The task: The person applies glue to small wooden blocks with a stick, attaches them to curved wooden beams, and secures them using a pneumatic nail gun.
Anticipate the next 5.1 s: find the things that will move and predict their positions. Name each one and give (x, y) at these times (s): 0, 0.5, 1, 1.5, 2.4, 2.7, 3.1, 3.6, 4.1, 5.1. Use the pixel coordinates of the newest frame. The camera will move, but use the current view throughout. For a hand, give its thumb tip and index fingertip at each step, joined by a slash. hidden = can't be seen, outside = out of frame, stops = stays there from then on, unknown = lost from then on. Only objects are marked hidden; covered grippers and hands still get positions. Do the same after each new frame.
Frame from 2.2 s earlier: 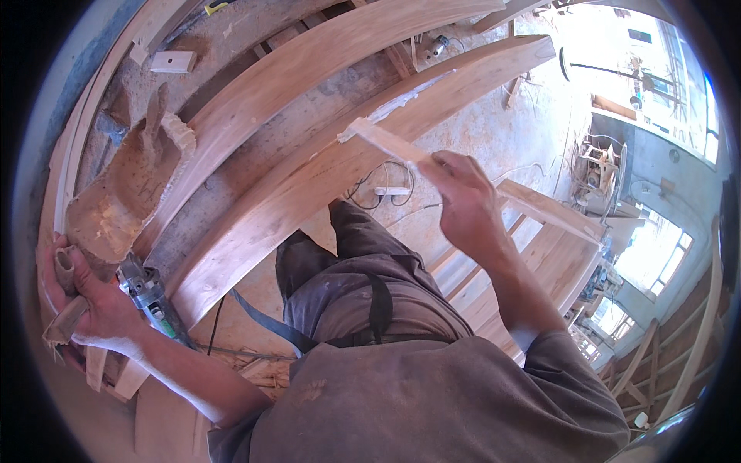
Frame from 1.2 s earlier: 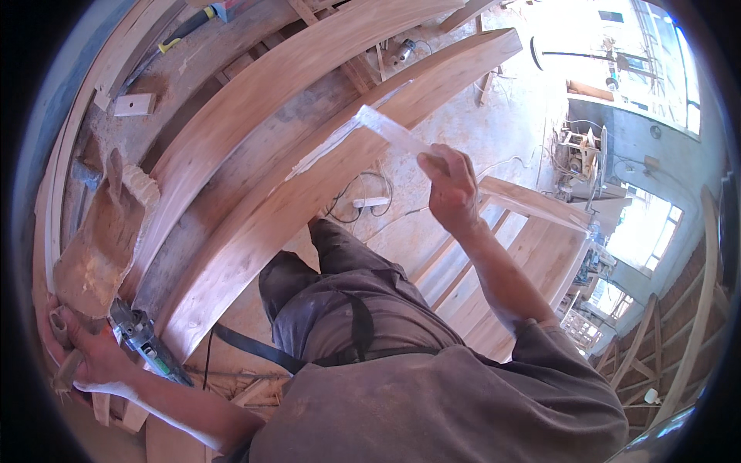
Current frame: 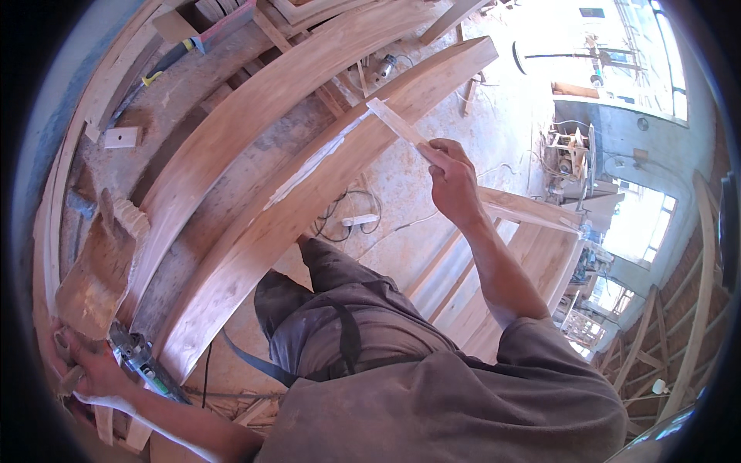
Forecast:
flat wooden glue stick: (405, 131) (377, 146) (408, 124) (354, 133) (384, 125) (324, 174) (314, 183) (388, 156) (234, 146) hidden
thin wooden patch strip: (70, 381) (64, 356) (61, 342) (60, 341) (65, 341) (63, 339) (61, 336) (65, 340) (75, 322) hidden
left hand: (61, 330)/(55, 323) (62, 318)/(51, 311) (62, 311)/(51, 306) (62, 311)/(51, 305) (67, 313)/(55, 306) (65, 311)/(53, 306) (65, 310)/(52, 304) (67, 311)/(54, 305) (85, 297)/(62, 293) unknown
right hand: (439, 166)/(422, 144) (425, 185)/(406, 166) (420, 164)/(419, 141) (391, 173)/(384, 149) (416, 174)/(400, 152) (377, 216)/(352, 199) (356, 227)/(341, 204) (428, 187)/(408, 170) (311, 188)/(268, 184) (314, 244)/(295, 225)

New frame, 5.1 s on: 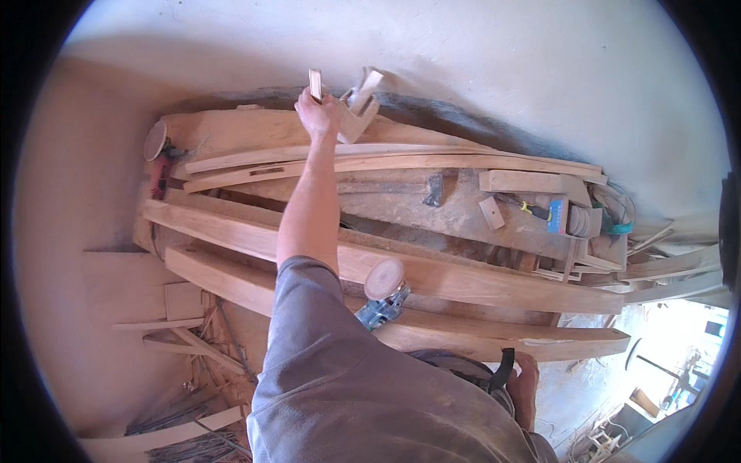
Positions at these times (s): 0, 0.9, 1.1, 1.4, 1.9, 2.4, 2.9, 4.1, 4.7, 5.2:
thin wooden patch strip: (315, 84) (411, 182) (485, 263) (518, 310) (542, 369) (530, 334) (528, 333) (531, 335) (530, 335) (530, 346)
left hand: (321, 96)/(317, 91) (423, 136)/(434, 129) (493, 219)/(513, 220) (523, 327)/(526, 325) (538, 374)/(538, 367) (493, 334)/(503, 325) (503, 332)/(508, 328) (501, 331)/(510, 330) (502, 330)/(508, 328) (536, 355)/(535, 352)
right hand: (511, 370)/(514, 355) (500, 321)/(502, 299) (491, 327)/(481, 324) (512, 363)/(510, 355) (551, 373)/(551, 367) (560, 338)/(560, 330) (552, 339)/(552, 331) (552, 343)/(554, 334) (555, 338)/(552, 331) (543, 351)/(543, 340)

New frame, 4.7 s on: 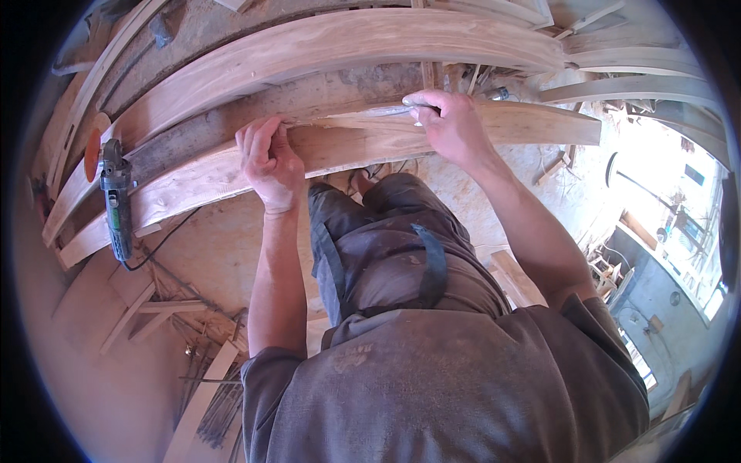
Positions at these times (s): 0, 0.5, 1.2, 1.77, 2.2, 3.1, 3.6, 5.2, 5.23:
thin wooden patch strip: (347, 115) (354, 133) (406, 103) (367, 112) (365, 114) (400, 111) (406, 108) (410, 103) (411, 103)
left hand: (278, 125)/(280, 117) (367, 144)/(373, 141) (405, 150)/(414, 148) (410, 176)/(408, 150) (398, 170)/(386, 128) (383, 161)/(379, 125) (386, 155)/(380, 128) (383, 154)/(382, 106) (384, 154)/(382, 106)
right hand: (418, 109)/(408, 98) (392, 135)/(385, 115) (411, 139)/(405, 133) (411, 111)/(393, 96) (401, 114)/(386, 100) (442, 116)/(437, 99) (449, 110)/(442, 91) (464, 106)/(453, 87) (464, 106)/(453, 87)

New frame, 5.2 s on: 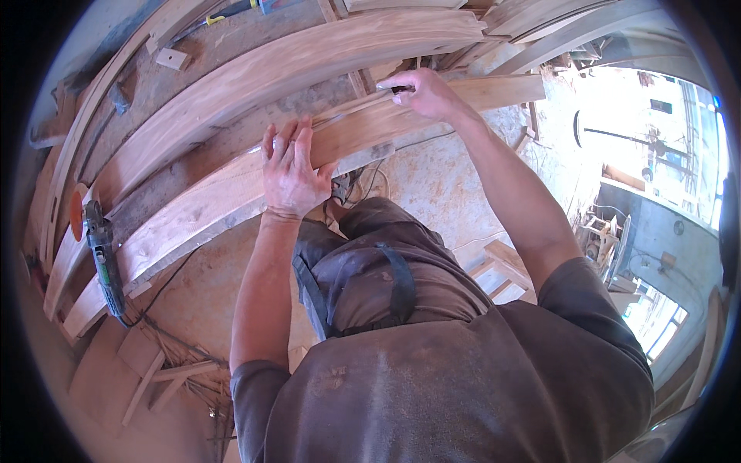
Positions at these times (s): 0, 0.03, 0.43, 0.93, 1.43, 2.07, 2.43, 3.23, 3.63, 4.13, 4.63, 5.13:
thin wooden patch strip: (342, 111) (342, 111) (328, 117) (326, 119) (327, 116) (327, 120) (326, 120) (326, 120) (325, 121) (325, 121) (348, 111) (347, 117)
left hand: (329, 164)/(312, 118) (329, 164)/(312, 118) (329, 162)/(314, 119) (333, 163)/(318, 132) (334, 162)/(318, 129) (335, 162)/(319, 136) stops
right hand: (395, 100)/(381, 86) (395, 100)/(381, 86) (356, 111)/(349, 97) (348, 115)/(340, 103) (349, 115)/(341, 104) (351, 119)/(341, 105) (350, 120)/(341, 108) (350, 119)/(339, 108) (348, 119)/(338, 106) (346, 122)/(338, 110) (417, 102)/(417, 74) (420, 103)/(420, 77)

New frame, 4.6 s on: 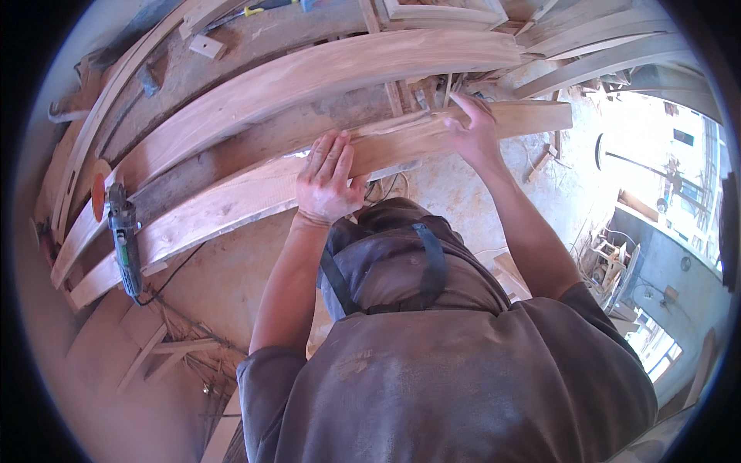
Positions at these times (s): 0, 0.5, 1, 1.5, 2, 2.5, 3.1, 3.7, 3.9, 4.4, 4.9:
thin wooden patch strip: (382, 126) (376, 132) (365, 131) (407, 142) (423, 151) (395, 133) (403, 145) (415, 138) (419, 135) hidden hidden
left hand: (361, 173)/(349, 147) (358, 179)/(350, 150) (359, 173)/(352, 144) (359, 173)/(342, 141) (341, 153)/(332, 119) (328, 134)/(312, 98) (338, 140)/(322, 107) (354, 161)/(346, 127) (342, 167)/(330, 132) (325, 171)/(296, 139) (295, 183)/(251, 144)
right hand: (448, 122)/(451, 94) (451, 123)/(453, 98) (427, 119)/(429, 95) (397, 306)/(400, 299) (357, 328)/(358, 321) (354, 352)/(355, 346) (332, 350)/(334, 344) (416, 302)/(419, 296) (438, 250)/(437, 248) (454, 136)/(456, 127) (437, 134)/(438, 135)

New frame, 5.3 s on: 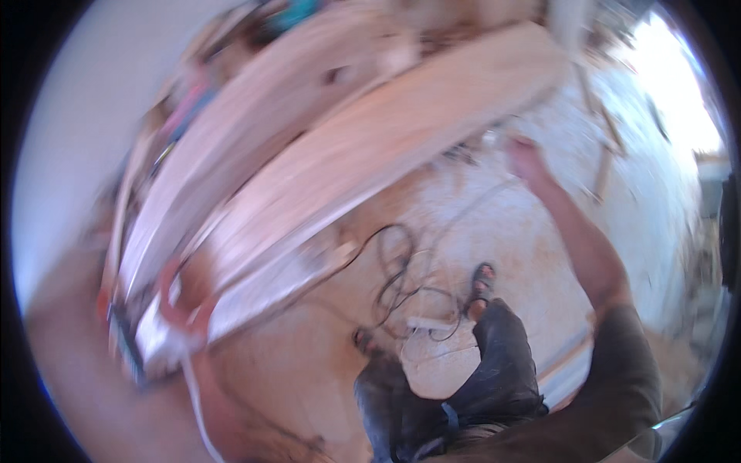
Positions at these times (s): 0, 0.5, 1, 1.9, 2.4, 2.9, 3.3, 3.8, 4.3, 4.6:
thin wooden patch strip: hidden (174, 265) (166, 292) stops
blue pneumatic nail gun with hose: hidden (448, 327) (430, 322) (398, 374) (455, 340) (428, 360) (434, 377) (449, 366) (508, 296) (384, 424)
left hand: (202, 315)/(164, 285) (222, 306)/(181, 276) (189, 291)/(155, 272) (445, 402)/(444, 410) (421, 456)/(415, 445) (402, 443)/(390, 448) outside (347, 460)/(342, 459) (238, 460)/(247, 458) (133, 417)/(149, 421)
right hand: (487, 147)/(488, 157) (496, 300)/(500, 312) (497, 360)/(500, 370) (462, 349)/(455, 363) (461, 362)/(458, 358) (430, 417)/(437, 388) (430, 437)/(434, 401) (443, 407)/(447, 387) (482, 348)/(497, 322) (370, 434)/(377, 423)

